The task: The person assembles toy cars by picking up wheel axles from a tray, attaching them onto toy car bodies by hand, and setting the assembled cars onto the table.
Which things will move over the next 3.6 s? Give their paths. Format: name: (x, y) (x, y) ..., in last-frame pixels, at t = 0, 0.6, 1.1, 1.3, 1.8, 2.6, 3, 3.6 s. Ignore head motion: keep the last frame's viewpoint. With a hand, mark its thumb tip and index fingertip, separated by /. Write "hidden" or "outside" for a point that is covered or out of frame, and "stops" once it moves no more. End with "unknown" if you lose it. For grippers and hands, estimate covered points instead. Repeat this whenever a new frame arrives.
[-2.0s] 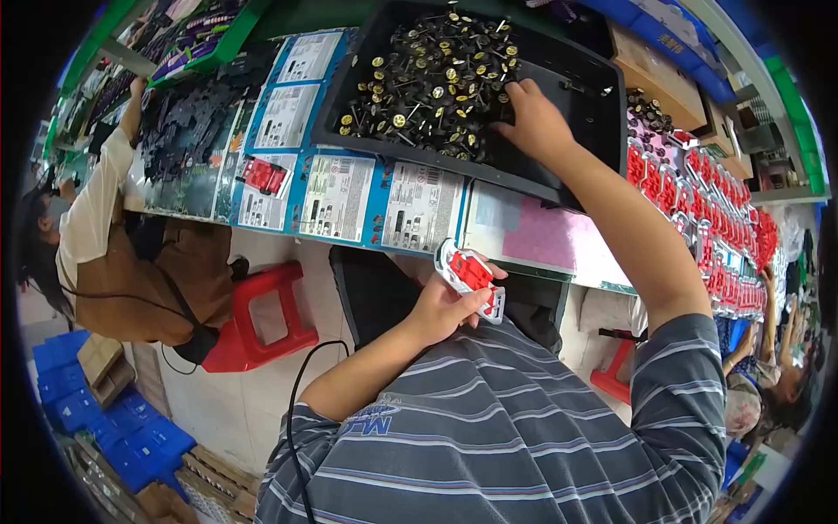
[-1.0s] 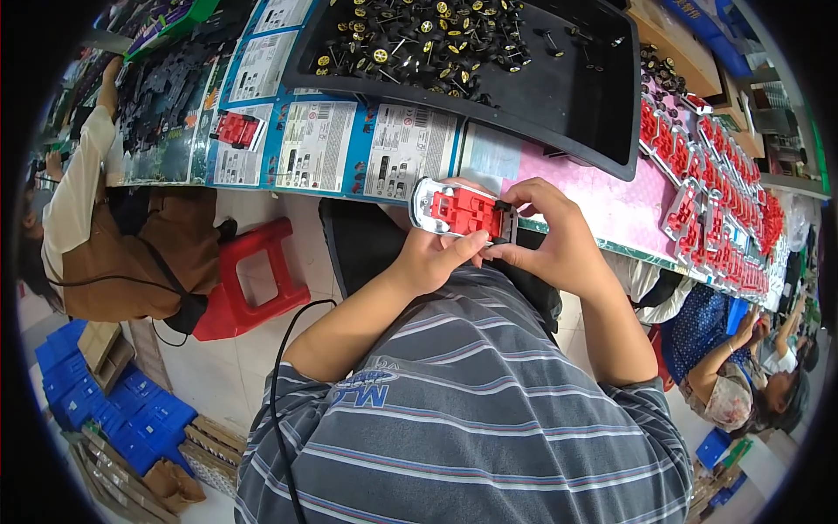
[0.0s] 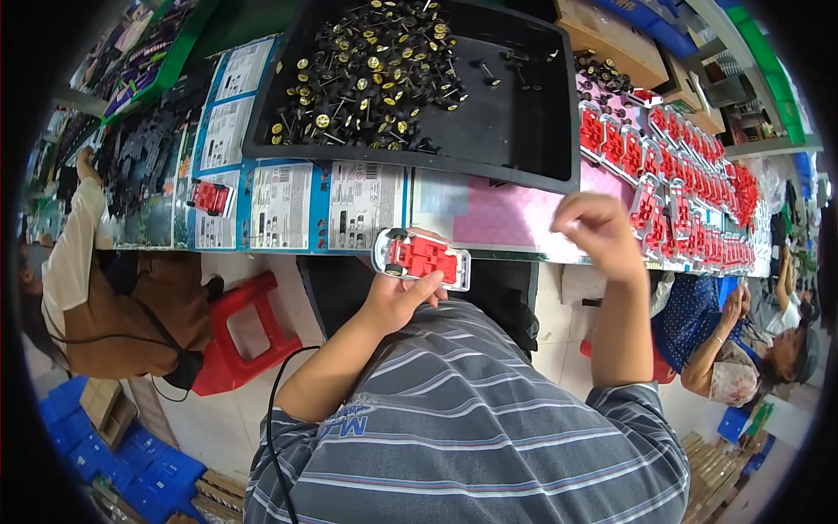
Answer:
red and white toy car body: (422, 259) (440, 252) (426, 249) (428, 239) (420, 256) (424, 256) (432, 253) (443, 251)
black wheel axle: (395, 253) (405, 247) (398, 245) (402, 235) (399, 251) (399, 253) (396, 250) (406, 247)
black wheel axle: hidden hidden (514, 112) (466, 246) (462, 262) (461, 263) (588, 104) hidden
left hand: (438, 277)/(440, 246) (447, 271)/(448, 244) (440, 267)/(442, 239) (445, 259)/(445, 225) (445, 273)/(443, 237) (443, 276)/(441, 241) (441, 271)/(441, 238) (448, 269)/(449, 241)
right hand: (559, 231)/(557, 228) (565, 75)/(564, 55) (518, 134)/(522, 89) (474, 272)/(476, 224) (458, 293)/(468, 241) (454, 294)/(471, 241) (577, 113)/(591, 105) (590, 97)/(606, 101)

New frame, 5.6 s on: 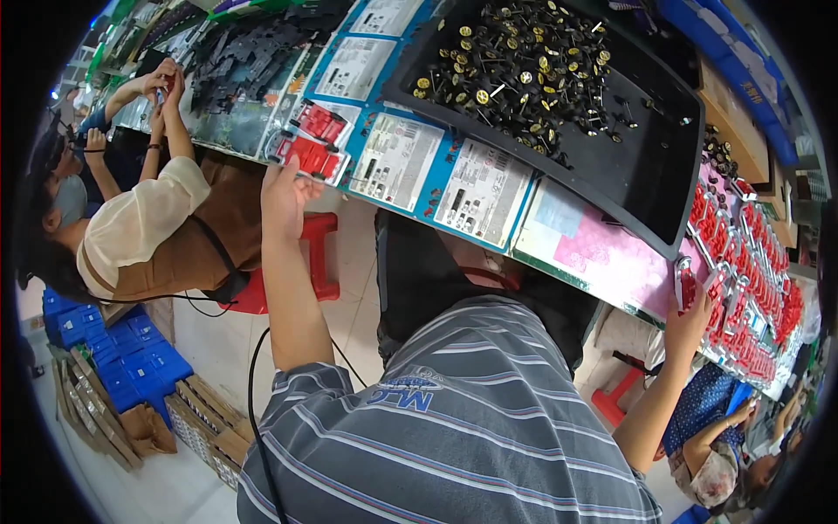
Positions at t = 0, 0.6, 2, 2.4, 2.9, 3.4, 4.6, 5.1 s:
red and white toy car body: (685, 284) (665, 294) (534, 258) (524, 262) (529, 264) (537, 270) (424, 253) (463, 242)
black wheel axle: hidden hidden (561, 288) (550, 291) (564, 290) (531, 265) (431, 151) (489, 266)
left hand: (296, 156)/(306, 152) (453, 216)/(433, 173) (541, 275)/(534, 219) (531, 284)/(527, 228) (534, 284)/(530, 227) (544, 305)/(552, 260) (427, 258)/(417, 217) (471, 253)/(462, 207)
right hand: (679, 299)/(700, 282) (643, 306)/(675, 270) (552, 315)/(578, 289) (542, 319)/(568, 286) (551, 312)/(582, 270) (525, 294)/(553, 247) (423, 160)/(431, 145) (489, 291)/(504, 258)

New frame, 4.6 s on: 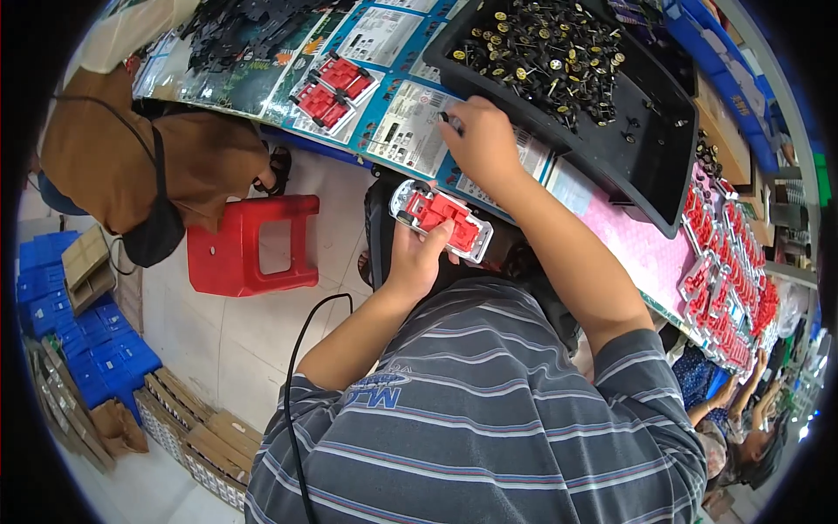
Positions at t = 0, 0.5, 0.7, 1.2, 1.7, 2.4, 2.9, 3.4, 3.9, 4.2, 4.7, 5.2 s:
red and white toy car body: (441, 220) (482, 211) (491, 215) (490, 221) (495, 221) (419, 161) (309, 41) (347, 37) (356, 32) (347, 39) (349, 35) (359, 31)
red and white toy car body: (695, 278) (695, 278) (695, 278) (695, 278) (695, 278) (695, 278) (695, 278) (695, 278) (695, 278) (695, 278) (695, 278) (683, 260)
black wheel axle: (450, 121) (515, 231) (522, 235) (521, 242) (526, 246) (434, 198) hidden hidden hidden hidden hidden hidden
black wheel axle: hidden (460, 190) (471, 195) (470, 199) (474, 200) (401, 131) hidden hidden hidden hidden hidden hidden
left hand: (445, 224)/(433, 184) (493, 220)/(482, 176) (505, 227)/(493, 179) (505, 231)/(491, 181) (507, 232)/(493, 180) (424, 162)/(415, 137) (306, 35)/(308, 34) (349, 27)/(333, 41) (339, 25)/(324, 22) (334, 24)/(329, 18) (329, 14)/(320, 12) (415, 115)/(415, 108)
right hand: (442, 128)/(450, 115) (512, 258)/(532, 223) (516, 265)/(536, 222) (523, 282)/(552, 232) (522, 275)/(548, 216) (488, 249)/(491, 216) (523, 246)/(524, 224) (557, 258)/(562, 236) (639, 249)/(640, 239) (614, 251)/(617, 240) (613, 249)/(616, 240) (669, 268)/(684, 256)

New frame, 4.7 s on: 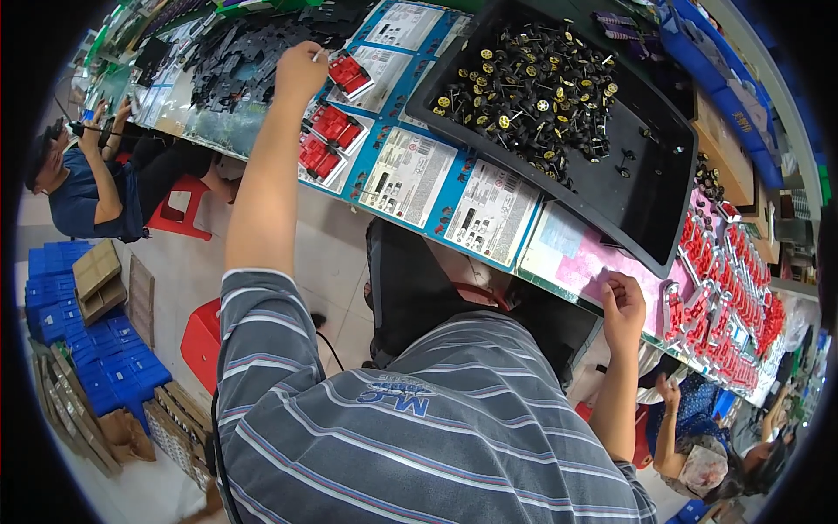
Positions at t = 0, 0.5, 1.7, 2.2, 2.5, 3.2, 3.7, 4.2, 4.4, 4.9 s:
red and white toy car body: (672, 310) (686, 299) (592, 318) (601, 293) (570, 296) (549, 287) (542, 283) (507, 279) (443, 233) (254, 110)
black wheel axle: hidden hidden hidden (581, 309) (571, 307) (564, 299) (545, 300) (525, 302) (468, 252) hidden
black wheel axle: hidden hidden (629, 164) (629, 164) (629, 164) (628, 170) (543, 275) (491, 251) (415, 202) hidden
left hand: (326, 53)/(318, 50) (404, 167)/(405, 160) (559, 325)/(564, 309) (575, 298)/(576, 272) (563, 308)/(565, 281) (559, 307)/(559, 279) (548, 320)/(557, 286) (512, 286)/(520, 254) (426, 227)/(438, 201) (229, 108)/(241, 108)
right hand: (607, 288)/(610, 279) (665, 304)/(682, 291) (701, 211)/(711, 218) (576, 333)/(603, 295) (565, 332)/(589, 293) (624, 179)/(628, 174) (534, 302)/(555, 275) (566, 290)/(579, 270) (578, 293)/(589, 280) (675, 319)/(694, 309)

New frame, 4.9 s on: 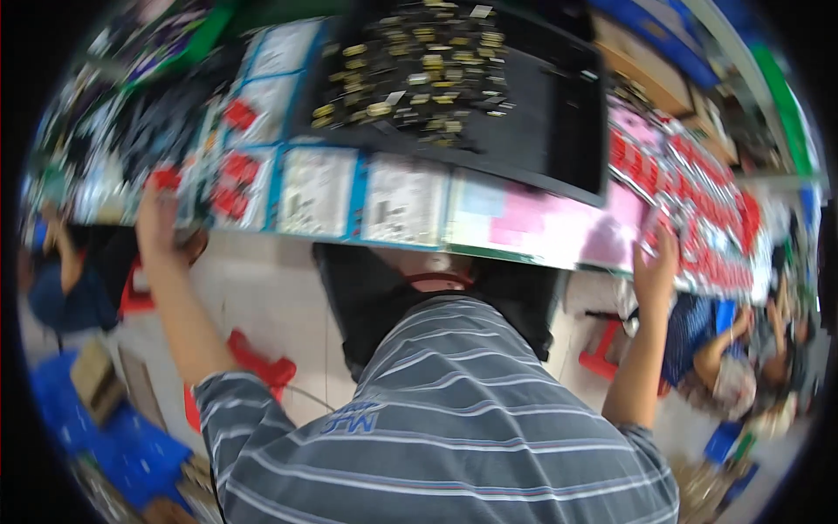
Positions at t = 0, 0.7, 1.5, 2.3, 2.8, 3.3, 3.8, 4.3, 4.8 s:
red and white toy car body: (166, 181) (191, 171) stops
red and white toy car body: (660, 223) (664, 220) (509, 262) (481, 248) (471, 246) (453, 250) (447, 247) (461, 252) (452, 253)
black wheel axle: hidden hidden hidden (656, 143) (502, 255) (486, 257) (481, 253) (494, 259) (467, 275)
black wheel axle: hidden hidden hidden hidden hidden hidden (530, 100) (565, 130) (439, 251)
left hand: (150, 184)/(161, 180) (152, 170)/(147, 185) (524, 285)/(526, 248) (491, 258)/(491, 234) (491, 258)/(489, 238) (469, 257)/(475, 239) (467, 255)/(471, 239) (485, 260)/(489, 256) (479, 284)/(480, 265)
right hand: (639, 242)/(657, 226) (650, 221)/(671, 224) (610, 224)/(621, 206) (649, 156)/(651, 153) (500, 284)/(514, 251) (510, 150)/(514, 131) (528, 117)/(538, 107) (546, 147)/(567, 118) (440, 278)/(446, 224)

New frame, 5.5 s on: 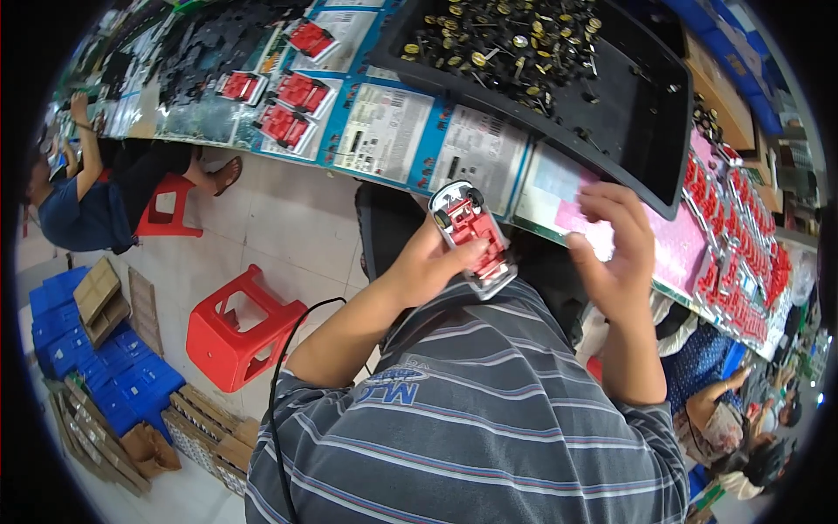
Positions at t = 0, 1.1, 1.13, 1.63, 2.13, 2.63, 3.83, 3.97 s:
red and white toy car body: (473, 238) (253, 66) (253, 63) (258, 57) (267, 53) stops
red and white toy car body: hidden (735, 261) (735, 261) (728, 265) (679, 244) (554, 237) (535, 222) (534, 221)
left hand: (479, 243)/(485, 216) (238, 54)/(219, 68) (247, 50)/(224, 68) (263, 37)/(240, 36) (582, 272)/(579, 203) (556, 253)/(551, 223) (549, 236)/(549, 208) (548, 234)/(549, 207)
right hand: (566, 237)/(583, 205) (702, 271)/(711, 269) (702, 276)/(714, 274) (718, 272)/(734, 281) (662, 276)/(688, 257) (679, 133)/(684, 133) (605, 149)/(600, 121) (596, 153)/(588, 129)

